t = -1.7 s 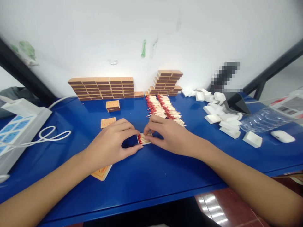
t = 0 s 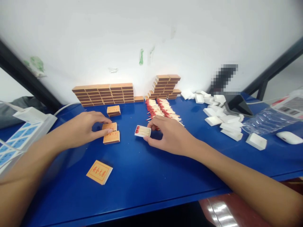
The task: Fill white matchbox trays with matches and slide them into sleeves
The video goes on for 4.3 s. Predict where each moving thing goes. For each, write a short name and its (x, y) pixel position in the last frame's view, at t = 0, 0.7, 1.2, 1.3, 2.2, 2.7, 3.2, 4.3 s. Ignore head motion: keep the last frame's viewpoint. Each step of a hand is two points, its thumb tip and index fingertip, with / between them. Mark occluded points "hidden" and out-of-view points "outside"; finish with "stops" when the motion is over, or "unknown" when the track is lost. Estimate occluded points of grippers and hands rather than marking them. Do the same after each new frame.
white matchbox tray: (143, 132) (144, 124) (141, 132) (141, 133) hidden hidden hidden hidden
orange matchbox sleeve: (110, 127) (125, 129) (128, 132) (129, 133) (140, 151) (127, 105) (126, 109) (126, 109)
left hand: (114, 130)/(113, 126) (126, 136)/(125, 125) (128, 140)/(129, 128) (129, 140)/(130, 128) (137, 156)/(148, 143) (131, 111)/(127, 104) (128, 123)/(123, 115) (123, 140)/(121, 128)
right hand: (147, 137)/(150, 133) (146, 132)/(150, 125) (146, 139)/(145, 131) (145, 139)/(145, 130) (138, 174)/(144, 140) (146, 124)/(153, 118) (175, 98)/(178, 103) (190, 100)/(190, 103)

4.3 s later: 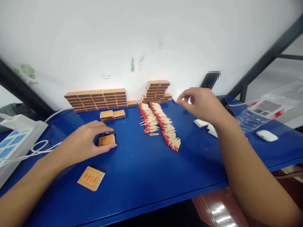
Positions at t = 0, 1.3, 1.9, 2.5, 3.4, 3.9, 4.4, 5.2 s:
white matchbox tray: hidden (139, 145) (140, 145) (136, 148) (132, 146) stops
small bunch of red-tipped matches: hidden hidden (153, 134) (152, 136) (152, 135) (152, 135) (145, 136) (132, 148)
left hand: (116, 146)/(114, 133) (131, 158)/(131, 138) (134, 157)/(138, 147) (131, 154)/(132, 151) (129, 153)/(133, 142) (129, 152)/(132, 141) (131, 150)/(133, 135) (131, 152)/(135, 135)
right hand: (178, 105)/(179, 107) (142, 149)/(140, 139) (158, 135)/(157, 135) (160, 136)/(161, 138) (159, 136)/(162, 139) (155, 135)/(158, 137) (148, 136)/(151, 138) (149, 133)/(151, 136)

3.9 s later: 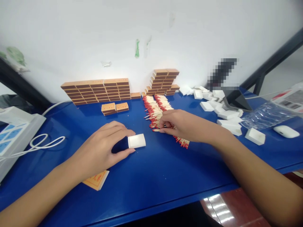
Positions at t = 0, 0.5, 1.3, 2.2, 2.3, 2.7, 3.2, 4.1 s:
small bunch of red-tipped matches: (159, 130) (152, 131) (137, 144) stops
left hand: (133, 148)/(137, 136) (136, 145)/(139, 130) (137, 148)/(141, 130) (134, 147)/(136, 130) stops
right hand: (161, 129)/(164, 132) (155, 130)/(158, 133) (156, 127)/(157, 130) (167, 125)/(167, 128) (165, 126)/(168, 130) stops

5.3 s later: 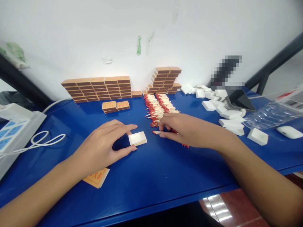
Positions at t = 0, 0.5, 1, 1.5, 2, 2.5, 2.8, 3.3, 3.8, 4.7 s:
small bunch of red-tipped matches: (158, 132) (150, 134) (142, 142) (139, 142) stops
small bunch of red-tipped matches: hidden hidden hidden hidden (160, 127) (158, 129) (158, 129) (158, 133) (158, 131) (158, 130)
right hand: (161, 132)/(165, 134) (154, 134)/(156, 135) (149, 140)/(149, 139) (152, 130)/(153, 132) (164, 125)/(164, 128) (161, 130)/(163, 132) (162, 129)/(163, 131) (160, 131)/(161, 132) stops

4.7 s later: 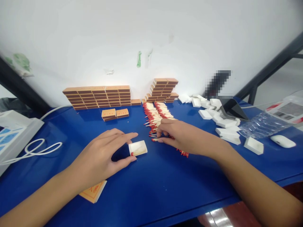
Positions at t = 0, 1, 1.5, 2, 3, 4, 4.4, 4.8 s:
small bunch of red-tipped matches: (157, 139) (148, 145) (141, 152) (139, 151) (139, 151) (139, 151) hidden hidden
small bunch of red-tipped matches: hidden hidden hidden (157, 135) (156, 136) (152, 141) (144, 146) (142, 150)
right hand: (158, 139)/(160, 140) (153, 143)/(155, 145) (149, 145)/(148, 147) (160, 139)/(160, 138) (160, 138)/(156, 137) (153, 141)/(155, 143) (148, 145)/(149, 145) (144, 150)/(145, 148)

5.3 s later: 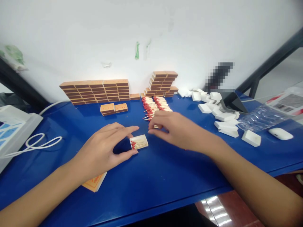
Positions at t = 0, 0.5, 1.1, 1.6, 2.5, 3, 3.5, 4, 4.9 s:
small bunch of red-tipped matches: hidden (155, 127) (153, 131) (154, 130) (150, 133) (140, 142) (139, 144) (136, 142) (136, 142)
single red-tipped match: hidden hidden hidden hidden hidden hidden hidden (158, 125) (165, 148)
right hand: (152, 130)/(152, 132) (164, 125)/(166, 128) (157, 128)/(158, 131) (160, 126)/(163, 129) (151, 131)/(154, 133) (142, 141)/(143, 141) (143, 142)/(143, 143) (159, 126)/(155, 127) (162, 124)/(163, 128)

